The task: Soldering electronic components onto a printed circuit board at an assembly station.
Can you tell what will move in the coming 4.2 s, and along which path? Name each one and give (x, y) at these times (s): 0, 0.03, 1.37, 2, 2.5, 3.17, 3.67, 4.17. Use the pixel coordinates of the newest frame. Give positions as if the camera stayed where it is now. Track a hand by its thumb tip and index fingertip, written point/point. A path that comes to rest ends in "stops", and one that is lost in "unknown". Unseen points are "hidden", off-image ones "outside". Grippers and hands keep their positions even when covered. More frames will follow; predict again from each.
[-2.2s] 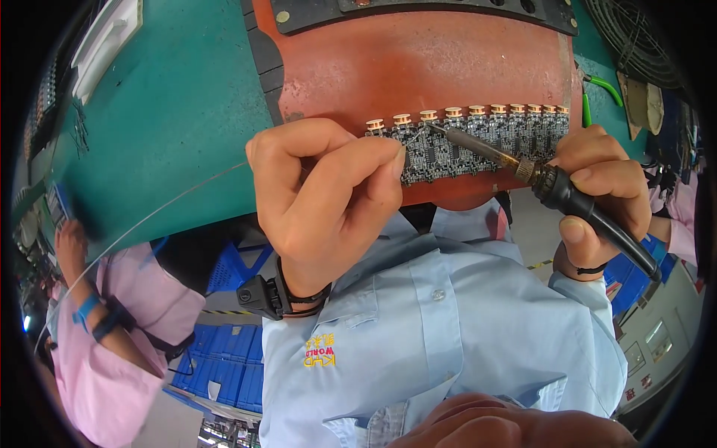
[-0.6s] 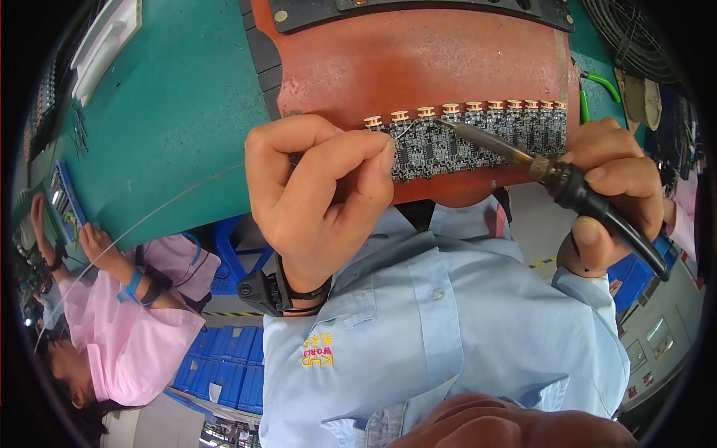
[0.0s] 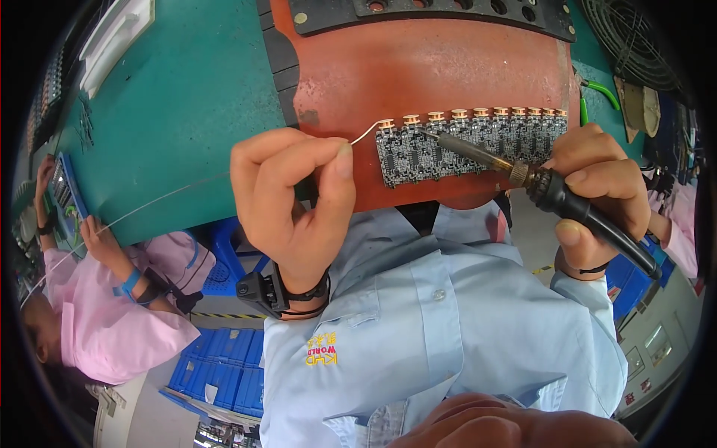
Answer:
soldering iron with black handle: (546, 188) (544, 188) (528, 188) (510, 184) (509, 184) (524, 181) (522, 194) (523, 207)
right hand: (559, 249)/(582, 181) (554, 249)/(578, 182) (536, 252)/(560, 179) (524, 241)/(545, 174) (526, 243)/(545, 172) (537, 245)/(558, 169) (533, 244)/(553, 186) (534, 255)/(555, 200)

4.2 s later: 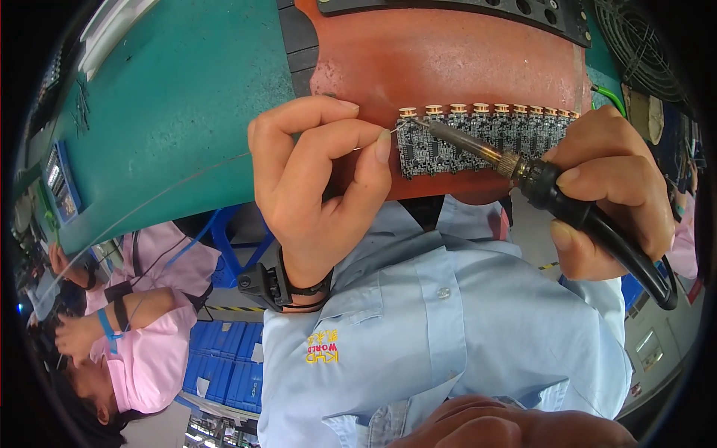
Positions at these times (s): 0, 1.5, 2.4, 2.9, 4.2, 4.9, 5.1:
soldering iron with black handle: (540, 183) (555, 158) (560, 147) (580, 153) (693, 241) (670, 187) (672, 222)
thin solder wire: hidden (192, 155) (188, 151) (185, 149) (101, 221) (102, 315) (106, 381)
right hand: (552, 237)/(574, 173) (565, 231)/(589, 150) (574, 211)/(592, 139) (590, 222)/(609, 146) (685, 253)/(691, 234) (667, 171)/(676, 179) (666, 207)/(676, 214)

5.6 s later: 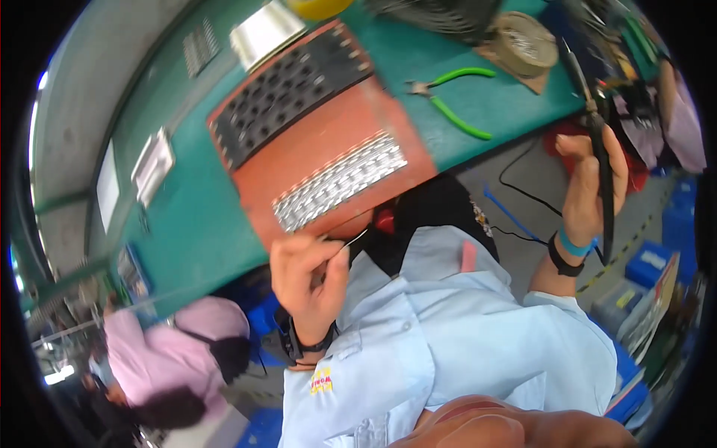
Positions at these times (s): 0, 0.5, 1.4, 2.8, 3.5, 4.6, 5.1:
soldering iron with black handle: (595, 125) (523, 122) (401, 109) (399, 121) (400, 113) (491, 162) (485, 157)
thin solder wire: (213, 282) (201, 272) (197, 257) (175, 289) (173, 287) (218, 243) (230, 235)
circuit board strip with orange connectors: (339, 183) (339, 183) (337, 192) (330, 227) (331, 218) (331, 182) (331, 182)
left hand: (335, 246)/(329, 249) (277, 247)/(267, 248) (318, 235)/(280, 202) (309, 266)/(251, 242) (307, 258)/(252, 243) (377, 203)/(385, 172) (376, 203)/(385, 173)
right hand: (592, 161)/(601, 125) (572, 144)/(531, 97) (414, 154)/(395, 107) (416, 200)/(401, 104) (410, 187)/(399, 96) (514, 185)/(505, 140) unknown

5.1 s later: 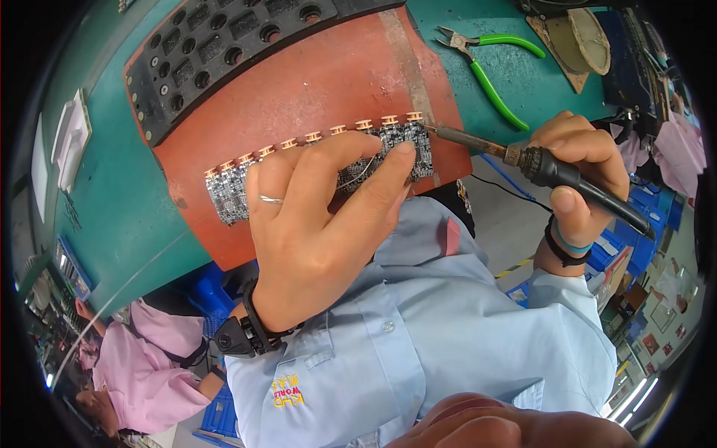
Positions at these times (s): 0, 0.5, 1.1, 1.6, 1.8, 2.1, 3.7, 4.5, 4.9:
soldering iron with black handle: (547, 170) (540, 161) (538, 162) (535, 161) (536, 162) (536, 162) (534, 164) (525, 164) (533, 165)

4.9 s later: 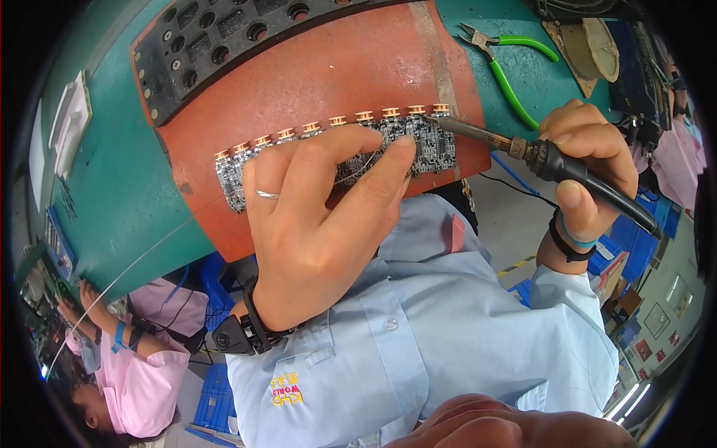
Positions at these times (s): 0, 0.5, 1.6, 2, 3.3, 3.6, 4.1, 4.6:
soldering iron with black handle: (552, 162) (561, 165) (533, 158) (532, 157) (531, 164) (505, 167) (482, 158) (480, 153)
thin solder wire: (168, 236) (166, 239) (166, 238) (168, 240) hidden (95, 255) stops
left hand: (373, 179)/(403, 149) (374, 177)/(404, 147) (362, 194)/(381, 162) (362, 192)/(381, 161) (128, 204)/(111, 191) (144, 194)/(133, 178) (147, 191)/(140, 177) unknown

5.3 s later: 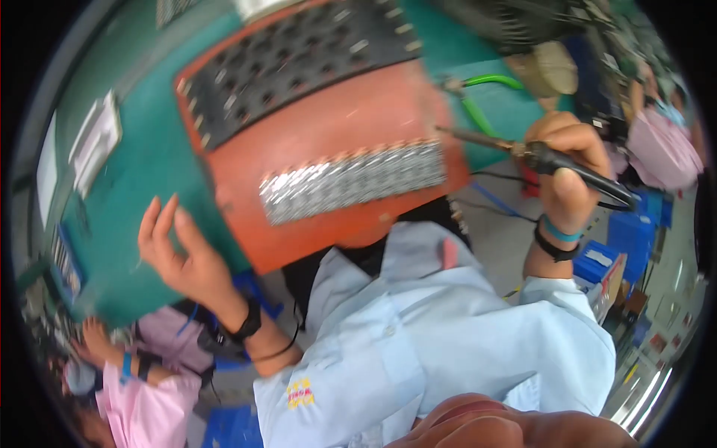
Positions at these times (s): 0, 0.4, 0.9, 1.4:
soldering iron with black handle: (540, 157) (518, 187) (455, 175) (453, 168)
left hand: (180, 212)/(172, 201) (265, 219)/(247, 200) (309, 227)/(306, 202) (308, 223)/(305, 200)
right hand: (559, 183)/(550, 143) (537, 208)/(533, 169) (473, 208)/(477, 152) (466, 194)/(470, 148)

